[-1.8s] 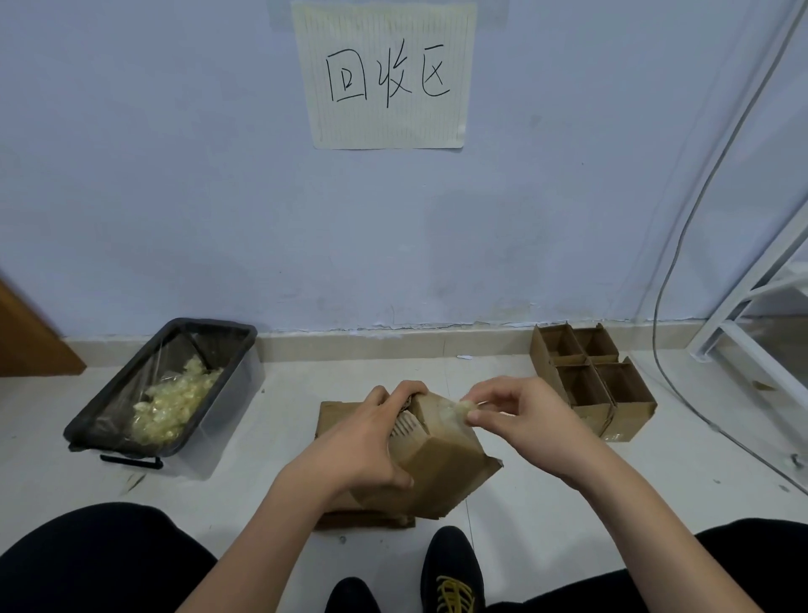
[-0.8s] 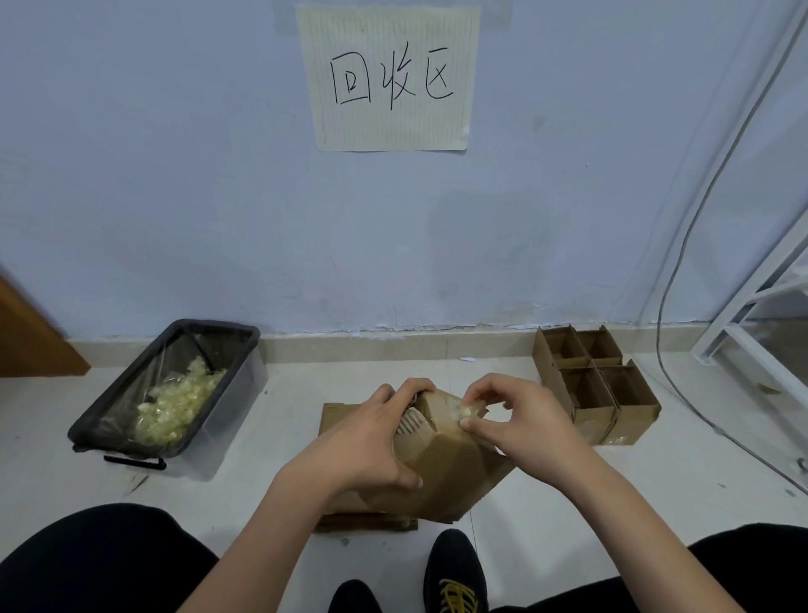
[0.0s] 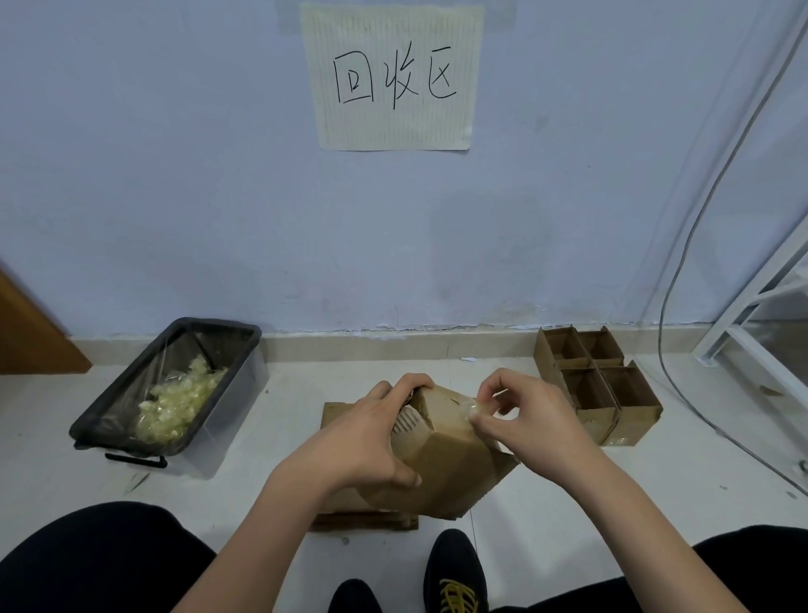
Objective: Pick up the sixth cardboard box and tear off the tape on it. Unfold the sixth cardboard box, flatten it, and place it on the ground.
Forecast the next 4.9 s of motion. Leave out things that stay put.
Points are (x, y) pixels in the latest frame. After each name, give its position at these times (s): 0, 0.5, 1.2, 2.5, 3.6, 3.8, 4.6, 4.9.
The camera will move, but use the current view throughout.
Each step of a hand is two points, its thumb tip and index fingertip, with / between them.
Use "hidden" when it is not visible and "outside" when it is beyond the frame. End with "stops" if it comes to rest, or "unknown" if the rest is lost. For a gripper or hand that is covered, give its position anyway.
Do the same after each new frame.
small brown cardboard box: (444, 458) (417, 442) (262, 324) (64, 366) (89, 375) (179, 345) (404, 375) (405, 365)
crumpled wad of clear tape: (471, 409) (483, 399) (342, 350) hidden hidden hidden hidden hidden
left hand: (422, 477)/(434, 382) (404, 466)/(410, 373) (265, 341)/(227, 263) (84, 368)/outside (113, 368)/(25, 342) (192, 325)/(132, 298) (388, 396)/(364, 357) (385, 379)/(360, 348)
right hand: (473, 412)/(477, 400) (476, 402)/(484, 398) (344, 349)/(333, 312) (177, 424)/(177, 428) (200, 358)/(201, 357) (192, 329)/(214, 315) (439, 377)/(427, 336) (416, 375)/(411, 345)

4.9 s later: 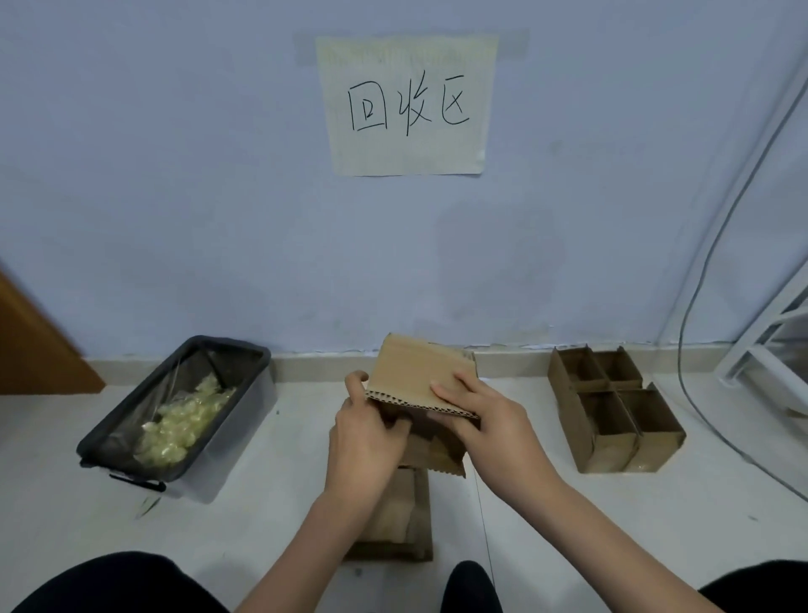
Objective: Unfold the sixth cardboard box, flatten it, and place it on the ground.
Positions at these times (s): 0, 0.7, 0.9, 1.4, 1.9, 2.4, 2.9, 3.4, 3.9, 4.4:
small brown cardboard box: (422, 398) (447, 407) (430, 389) (403, 369) (430, 355) (418, 386) (429, 439) (420, 452) (378, 485) (378, 487)
left hand: (401, 412)/(375, 379) (403, 423)/(401, 385) (392, 425)/(388, 385) (362, 367)/(374, 359) (361, 370)/(335, 348) (375, 387)/(361, 380) (392, 449)/(385, 444) (331, 494)/(343, 487) (333, 484)/(330, 484) (332, 500)/(331, 494)
right hand: (433, 410)/(428, 378) (467, 417)/(485, 393) (498, 399)/(476, 348) (444, 396)/(443, 361) (477, 385)/(478, 365) (451, 412)/(446, 395) (451, 450)/(456, 426) (438, 448)/(443, 440) (391, 482)/(403, 478) (392, 484)/(411, 484)

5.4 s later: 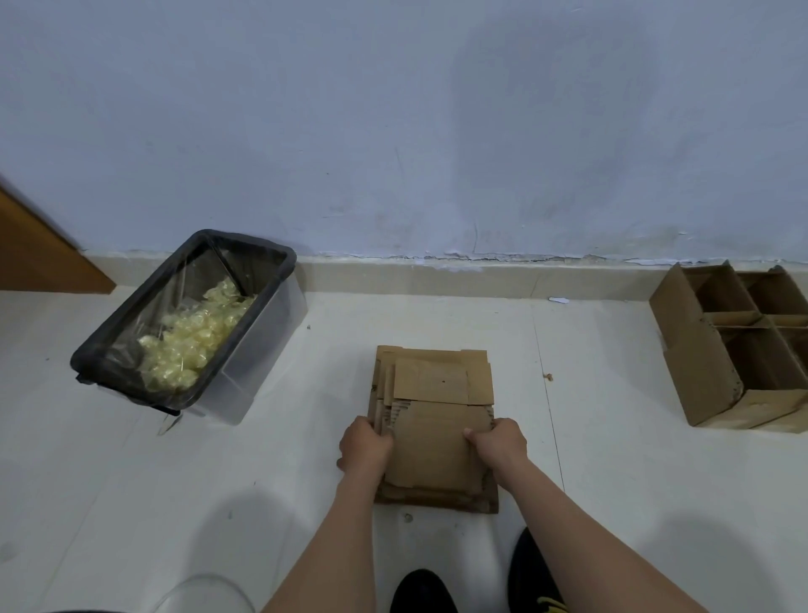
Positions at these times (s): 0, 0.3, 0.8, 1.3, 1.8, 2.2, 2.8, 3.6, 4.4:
small brown cardboard box: (439, 425) (444, 425) (493, 404) (504, 403) (498, 413) (506, 388) (440, 421) hidden hidden
flattened brown cardboard box: (425, 434) (425, 434) (425, 434) (424, 423) (424, 424) (364, 370) (346, 349) (430, 432) (445, 437)
left hand: (390, 427)/(374, 424) (400, 415)/(388, 426) (384, 414)/(378, 426) (369, 414)/(381, 423) (393, 407)/(388, 413) (320, 379)/(322, 376) (317, 388)/(316, 379) (399, 418)/(373, 409) (429, 433)/(388, 406)
right hand: (463, 427)/(480, 429) (470, 429)/(481, 430) (521, 416)/(523, 408) (536, 410)/(535, 401) (532, 416)/(532, 407) (539, 397)/(537, 392) (470, 413)/(471, 407) (483, 408)/(501, 417) (485, 453)/(508, 435)

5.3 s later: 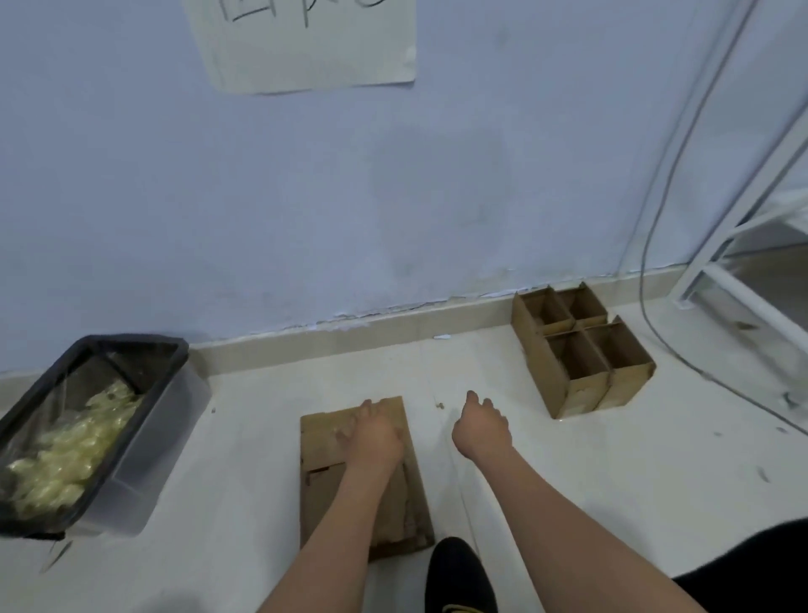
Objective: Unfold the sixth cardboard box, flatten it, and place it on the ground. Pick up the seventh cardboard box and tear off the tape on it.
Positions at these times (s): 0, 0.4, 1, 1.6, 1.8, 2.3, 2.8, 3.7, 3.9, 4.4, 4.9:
open brown cardboard box: (571, 373) (571, 373) (559, 365) (505, 376) (478, 379) (373, 425) (371, 332) (366, 334) (366, 336) (362, 340) (363, 357)
left hand: (393, 427)/(384, 398) (537, 389)/(532, 355) (554, 400)/(558, 385) (494, 347)/(488, 344) (460, 343)/(452, 338) (365, 394)/(327, 398) (351, 316)/(343, 325) (384, 332)/(376, 339) (384, 334)/(382, 330) (377, 333)/(373, 335) (379, 347)/(382, 341)
right hand: (468, 423)/(472, 397) (560, 382)/(564, 347) (596, 380)/(588, 380) (529, 337)/(523, 336) (495, 319)/(479, 319) (361, 341)/(354, 336) (402, 292)/(420, 272) (414, 320)/(451, 242) (415, 321)/(444, 242) (402, 314)/(444, 247) (413, 329)/(423, 283)

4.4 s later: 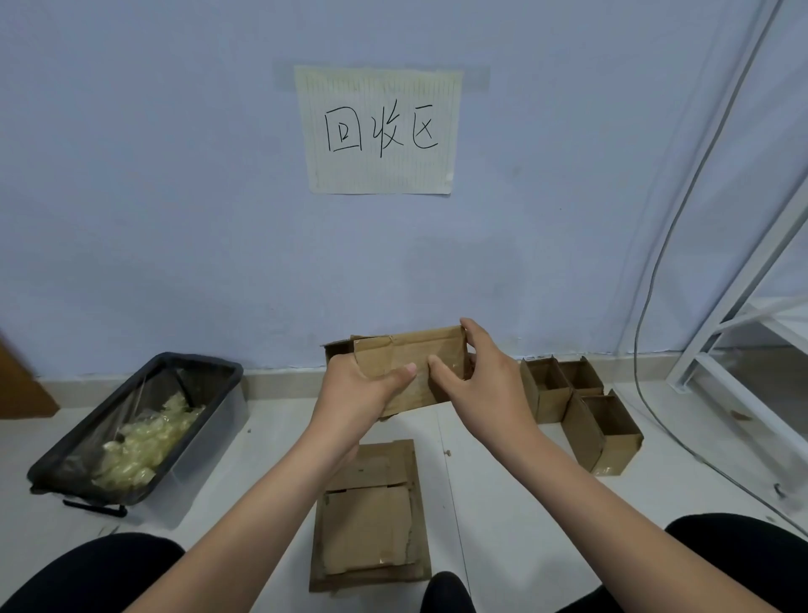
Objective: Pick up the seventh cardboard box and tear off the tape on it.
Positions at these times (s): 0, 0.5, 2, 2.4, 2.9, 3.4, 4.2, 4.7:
open brown cardboard box: (401, 369) (401, 381) (392, 378) (397, 383) (389, 389) (388, 463) (397, 415) (384, 410)
strip of clear tape: hidden hidden (447, 366) (456, 376) (439, 394) (426, 421) (441, 363) (452, 372)
left hand: (415, 363)/(412, 365) (415, 373)/(417, 370) (382, 369)/(372, 367) (389, 372)/(379, 375) (390, 378)/(360, 383) (424, 470)/(426, 381) (385, 424)/(369, 353) (371, 423)/(353, 355)
right hand: (432, 353)/(463, 313) (438, 364)/(447, 336) (464, 355)/(462, 371) (467, 358)/(456, 346) (430, 412)/(440, 394) (422, 409)/(420, 407) (478, 343)/(478, 340) (472, 336)/(457, 339)

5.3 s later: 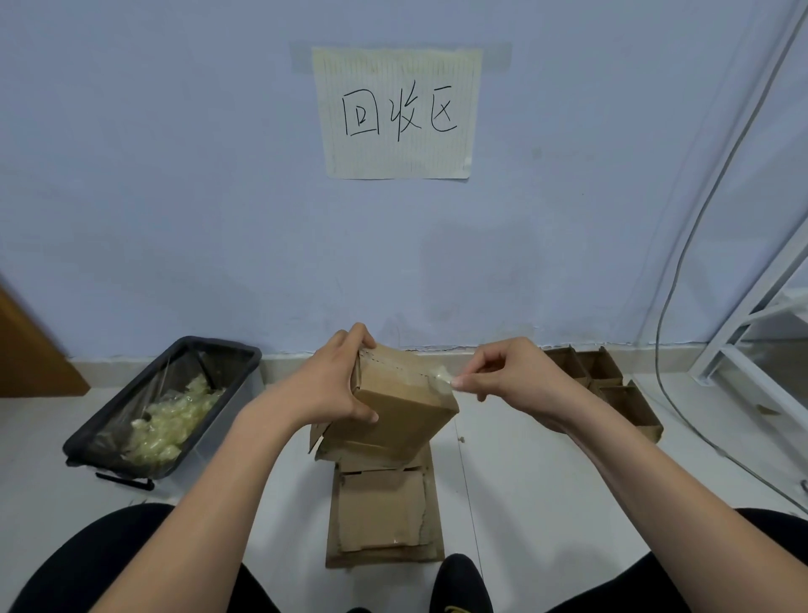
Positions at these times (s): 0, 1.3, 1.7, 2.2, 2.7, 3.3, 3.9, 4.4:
open brown cardboard box: (389, 406) (420, 426) (428, 424) (421, 425) (414, 428) (424, 436) (420, 427) (410, 412)
strip of clear tape: (442, 377) (439, 392) (456, 366) (459, 371) (457, 386) (452, 383) (454, 372) (466, 368)
left hand: (381, 415)/(373, 349) (404, 446)/(406, 365) (432, 440)/(414, 359) (422, 437)/(403, 365) (413, 441)/(399, 363) (422, 447)/(409, 366) (421, 440)/(406, 365) (408, 423)/(393, 347)
right hand: (451, 380)/(463, 384) (431, 374)/(442, 388) (463, 352)/(452, 367) (467, 361)/(445, 349) (468, 385)/(453, 389) (442, 375)/(450, 381) (456, 374)/(461, 367) (457, 380)/(464, 362)

